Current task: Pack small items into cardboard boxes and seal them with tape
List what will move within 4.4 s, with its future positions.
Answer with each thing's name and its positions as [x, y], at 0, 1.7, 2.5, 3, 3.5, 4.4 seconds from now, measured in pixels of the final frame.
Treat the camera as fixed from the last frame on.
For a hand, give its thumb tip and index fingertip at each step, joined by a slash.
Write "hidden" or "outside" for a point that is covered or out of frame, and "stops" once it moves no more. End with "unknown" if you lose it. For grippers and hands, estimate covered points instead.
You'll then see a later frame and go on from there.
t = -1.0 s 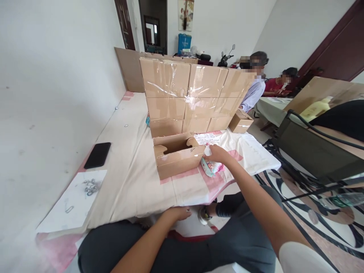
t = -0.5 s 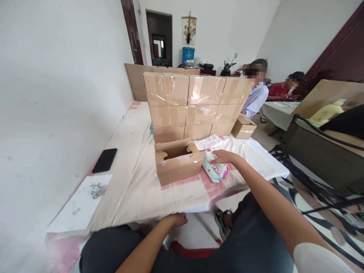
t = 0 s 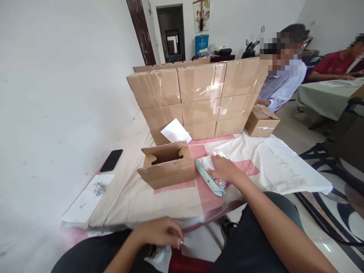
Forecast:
pastel pack of wet wipes: [211, 176] [190, 163] [165, 159] [161, 172] [164, 179] [170, 182]
small open cardboard box: [168, 166] [170, 174] [187, 189] [183, 174] stops
left hand: [179, 250]/[181, 249] [139, 179]/[138, 185] [151, 185]/[156, 171] [150, 179]/[152, 166] [153, 184]/[156, 170] [149, 205]/[163, 174]
right hand: [208, 169]/[212, 163] [199, 150]/[195, 150] [171, 146]/[177, 145] [172, 178]/[172, 157] [178, 186]/[174, 169] [212, 168]/[200, 168]

